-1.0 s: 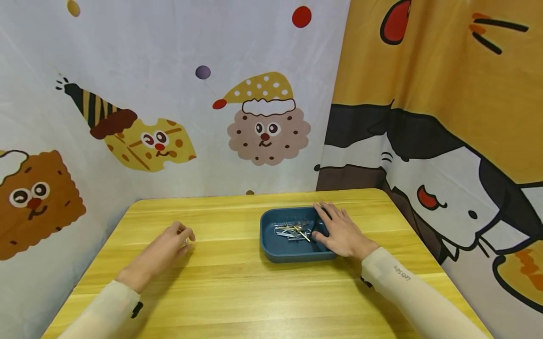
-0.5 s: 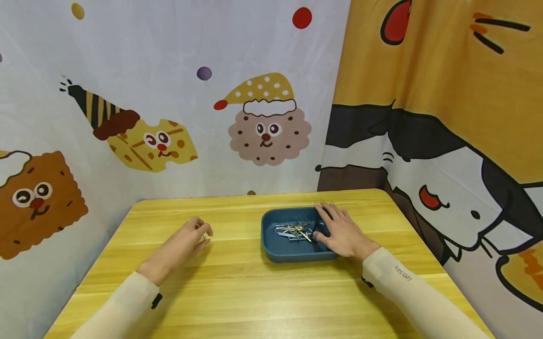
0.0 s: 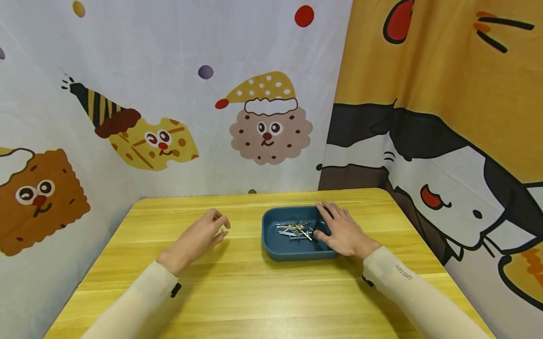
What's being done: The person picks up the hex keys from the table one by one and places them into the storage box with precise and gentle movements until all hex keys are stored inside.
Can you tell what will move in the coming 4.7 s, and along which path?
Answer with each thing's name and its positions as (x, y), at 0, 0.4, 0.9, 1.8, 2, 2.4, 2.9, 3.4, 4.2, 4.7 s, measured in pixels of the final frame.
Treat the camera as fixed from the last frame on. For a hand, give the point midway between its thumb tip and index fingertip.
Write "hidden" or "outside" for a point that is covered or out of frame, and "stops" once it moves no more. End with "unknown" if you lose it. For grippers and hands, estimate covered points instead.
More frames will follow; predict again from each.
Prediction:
small metal hex key: (222, 230) (233, 228) (243, 225) (260, 221) (261, 220) (267, 218) (276, 215) (287, 214) (300, 219) hidden
left hand: (228, 233) (237, 232) (248, 229) (266, 224) (268, 223) (274, 222) (284, 219) (293, 217) (305, 221) (308, 223)

